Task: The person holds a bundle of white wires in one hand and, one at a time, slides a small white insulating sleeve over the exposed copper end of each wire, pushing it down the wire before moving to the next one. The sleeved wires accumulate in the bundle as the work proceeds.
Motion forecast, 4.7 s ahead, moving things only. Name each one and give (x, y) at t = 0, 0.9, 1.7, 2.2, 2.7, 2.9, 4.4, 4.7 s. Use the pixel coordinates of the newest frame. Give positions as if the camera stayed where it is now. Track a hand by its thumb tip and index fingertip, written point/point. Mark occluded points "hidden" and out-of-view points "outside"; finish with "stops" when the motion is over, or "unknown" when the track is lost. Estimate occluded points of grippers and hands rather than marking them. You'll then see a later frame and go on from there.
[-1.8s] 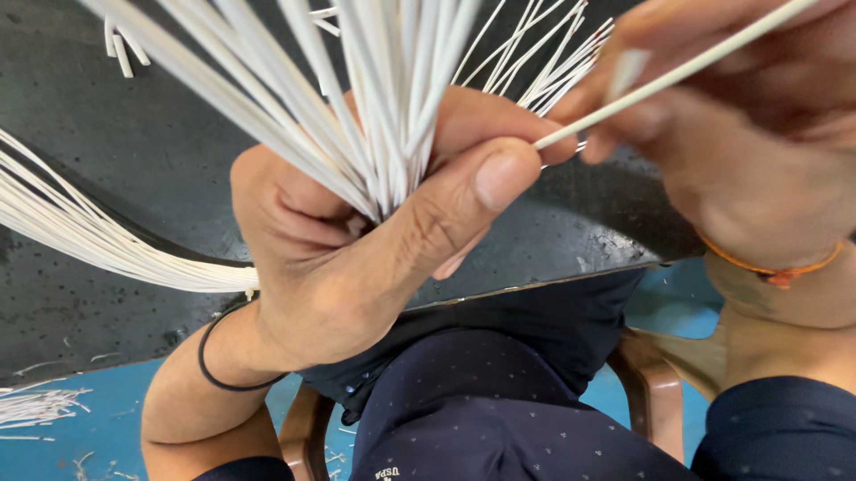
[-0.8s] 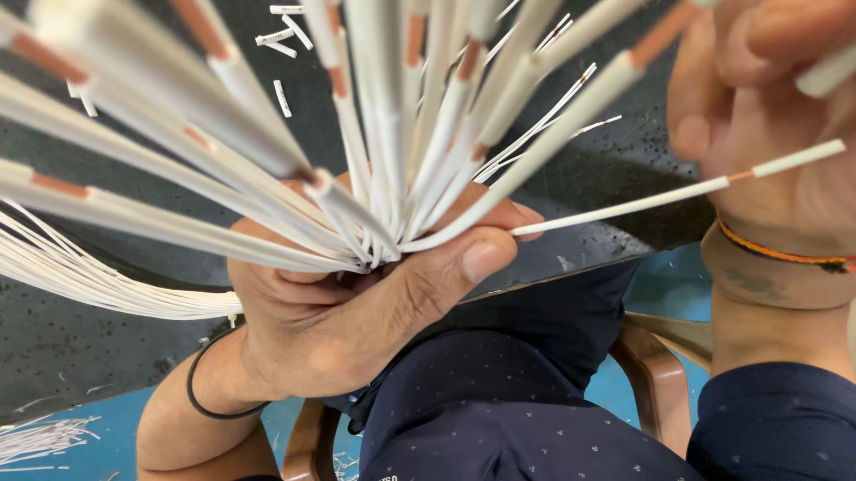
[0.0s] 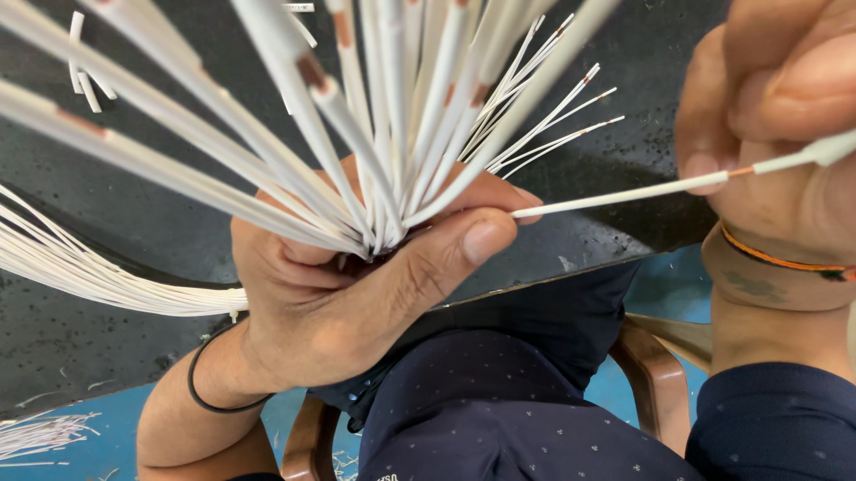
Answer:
bundle of white wires: (374, 200) (365, 187) (258, 137) (294, 145) (357, 173) (386, 176) (292, 185) (227, 168)
single white wire: (655, 191) (658, 112) (605, 238) (565, 326) hidden hidden hidden hidden
small white sleeve: (832, 148) (549, 164) (469, 256) hidden hidden hidden hidden hidden
left hand: (488, 220)/(501, 200) (465, 208)/(488, 208) (348, 155)/(392, 153) (366, 165)/(409, 155) (396, 215)/(464, 195) (430, 248)/(490, 209) (382, 213)/(407, 190) (303, 168)/(312, 157)
right hand: outside/(769, 137) (648, 168)/(604, 120) (689, 164)/(666, 141) (655, 239)/(660, 224) (635, 83)/(648, 67) (625, 91)/(632, 77) (578, 39)/(577, 48) (396, 87)/(401, 85)

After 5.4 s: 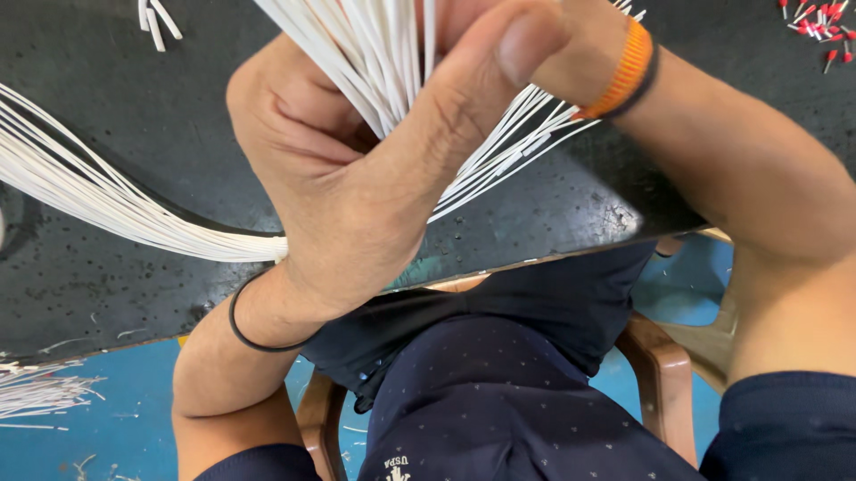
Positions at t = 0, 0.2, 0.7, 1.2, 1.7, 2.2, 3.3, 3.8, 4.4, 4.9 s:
bundle of white wires: (381, 80) (418, 78) (447, 84) (446, 92) (480, 108) (495, 105) (494, 100) (507, 89) (509, 74) (334, 68)
single white wire: hidden outside (736, 13) (734, 25) (753, 84) (758, 88) (750, 87) (705, 89) (767, 69) hidden
small white sleeve: hidden hidden outside (774, 13) outside outside outside (753, 82) (677, 96) hidden
left hand: (487, 101)/(493, 90) (531, 107)/(544, 89) (572, 86)/(562, 85) (574, 107)/(558, 101) (582, 147)/(567, 120) (593, 145)/(583, 110) (594, 135)/(589, 111) (606, 123)/(601, 119) (598, 99)/(597, 103) (443, 79)/(468, 74)
right hand: (469, 19)/(470, 11) (601, 13)/(592, 8) (776, 28)/(745, 13) (811, 28)/(773, 5) outside outside outside/(837, 2) (848, 53)/outside (811, 63)/(751, 39) (740, 8)/(732, 9)

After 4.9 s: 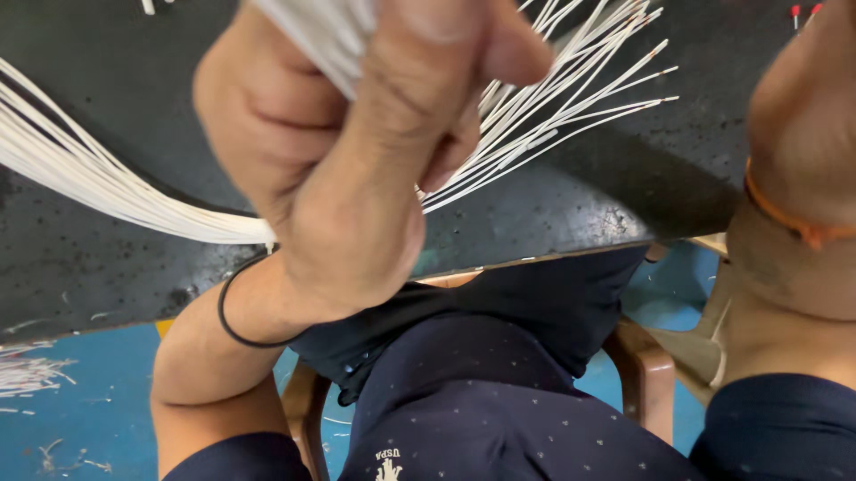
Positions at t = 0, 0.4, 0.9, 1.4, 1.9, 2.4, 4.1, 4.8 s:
bundle of white wires: (334, 40) (463, 66) (528, 66) (556, 48) (478, 51) (476, 45) (389, 60) (397, 57)
left hand: (454, 61)/(480, 58) (593, 136)/(615, 116) (606, 121)/(634, 94) (612, 108)/(643, 52) (584, 73)/(593, 58) (572, 74)/(602, 53) (536, 56)/(536, 65) (545, 38)/(547, 61)
right hand: (761, 13)/(750, 13) (724, 7)/(730, 10) outside (687, 29)/(687, 7) (682, 11)/outside (666, 10)/outside outside (638, 52)/outside

